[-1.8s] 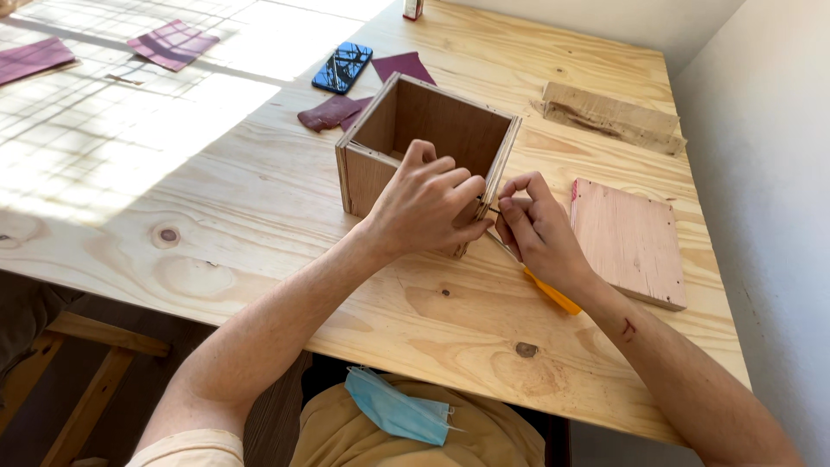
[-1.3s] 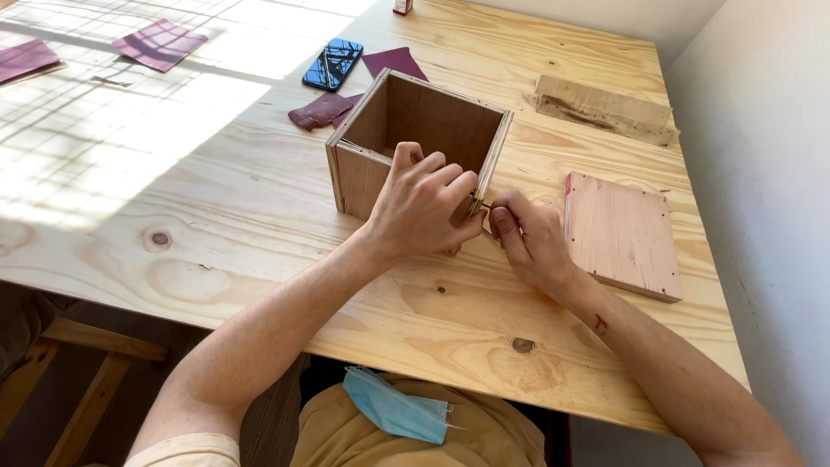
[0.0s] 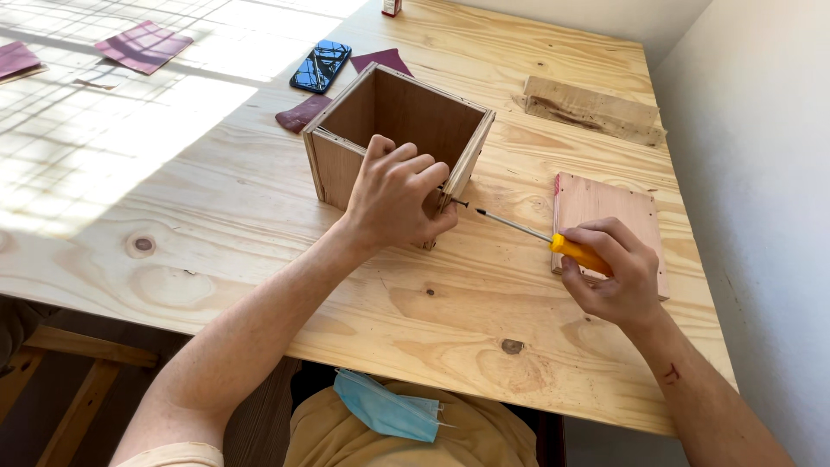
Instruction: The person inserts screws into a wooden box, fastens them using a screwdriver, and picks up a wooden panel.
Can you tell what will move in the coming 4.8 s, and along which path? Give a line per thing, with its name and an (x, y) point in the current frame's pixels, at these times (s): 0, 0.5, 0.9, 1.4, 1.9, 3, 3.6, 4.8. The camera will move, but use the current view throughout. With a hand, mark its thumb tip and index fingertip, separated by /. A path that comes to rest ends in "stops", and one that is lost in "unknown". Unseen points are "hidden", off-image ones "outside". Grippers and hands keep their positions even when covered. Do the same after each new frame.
yellow-handled screwdriver: (558, 243) (550, 241) (550, 243) (553, 233) (545, 239) (542, 241) (547, 231) (541, 234)
right hand: (563, 254)/(564, 234) (557, 255)/(558, 233) (565, 252)/(567, 228) (579, 232)/(592, 217) (556, 249)/(559, 231) (554, 251)/(552, 233) (568, 246)/(590, 227) (567, 253)/(605, 216)

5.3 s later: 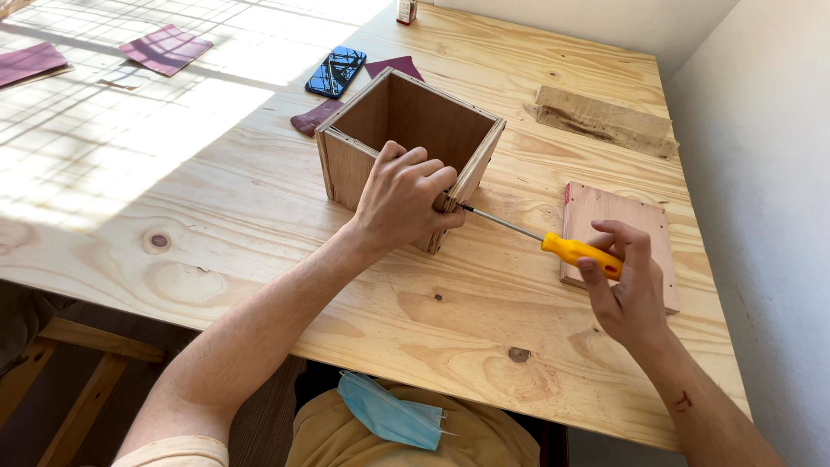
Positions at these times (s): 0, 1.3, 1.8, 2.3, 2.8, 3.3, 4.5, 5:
right hand: (585, 256)/(602, 226) (593, 248)/(606, 227) (563, 260)/(581, 231) (588, 252)/(596, 227) (583, 251)/(587, 224) (591, 249)/(597, 228) (579, 255)/(592, 224) (589, 255)/(598, 224)

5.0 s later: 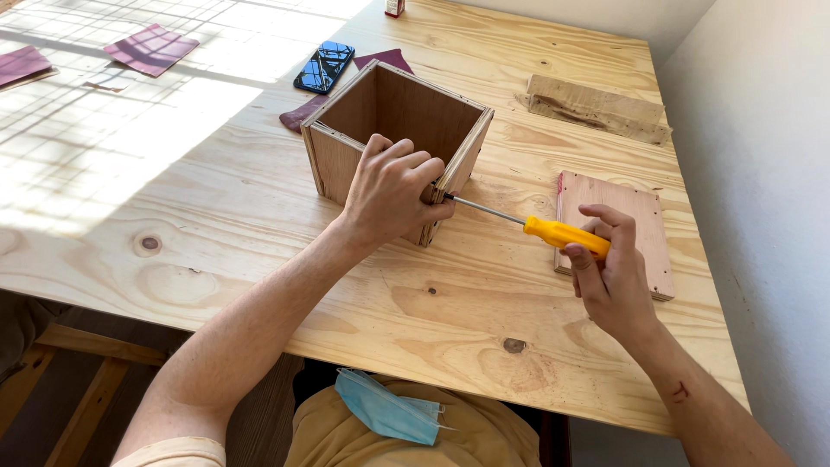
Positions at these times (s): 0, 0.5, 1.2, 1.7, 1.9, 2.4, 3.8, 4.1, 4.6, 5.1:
open wooden box: (396, 147) (396, 147) (395, 147) (395, 147) (395, 148) (395, 149) (421, 153) (428, 159) stops
yellow-handled screwdriver: (530, 226) (528, 228) (527, 228) (526, 229) (528, 226) (524, 233) (534, 296) stops
square wooden panel with red edge: (612, 233) (612, 233) (612, 233) (612, 233) (612, 233) (612, 233) (612, 233) (612, 233) (608, 224) (572, 234)
left hand: (448, 199)/(428, 183) (447, 198)/(428, 184) (447, 198)/(428, 182) (450, 200)/(428, 183) (450, 199)/(427, 183) (456, 200)/(429, 183) (484, 215)/(473, 198) (488, 229)/(481, 207) (490, 226)/(486, 200) (454, 198)/(462, 168)
right hand: (580, 246)/(589, 214) (557, 253)/(567, 224) (554, 255)/(572, 236) (551, 251)/(560, 233) (550, 248)/(559, 221) (554, 248)/(545, 240) (556, 326)/(566, 305) (597, 257)/(625, 224) (549, 220)/(608, 173) (524, 259)/(570, 195)

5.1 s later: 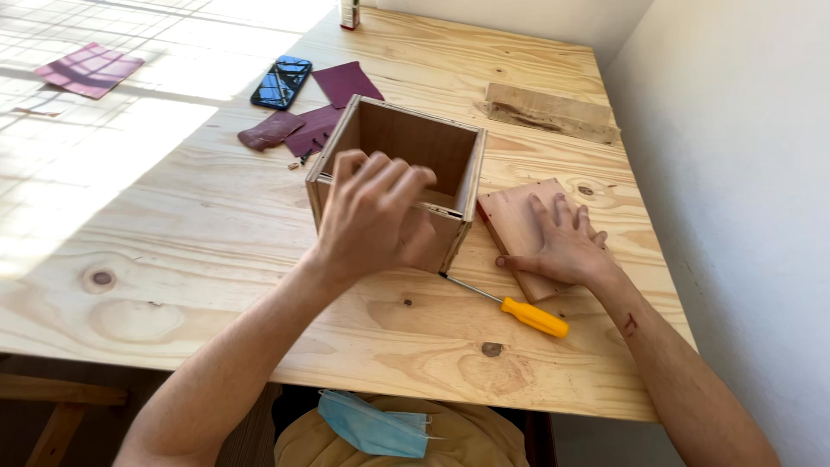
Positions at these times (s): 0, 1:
square wooden panel with red edge: (538, 237) (503, 146)
left hand: (423, 213)/(429, 183) (515, 296)/(455, 101)
right hand: (495, 265)/(533, 199) (494, 178)/(518, 79)

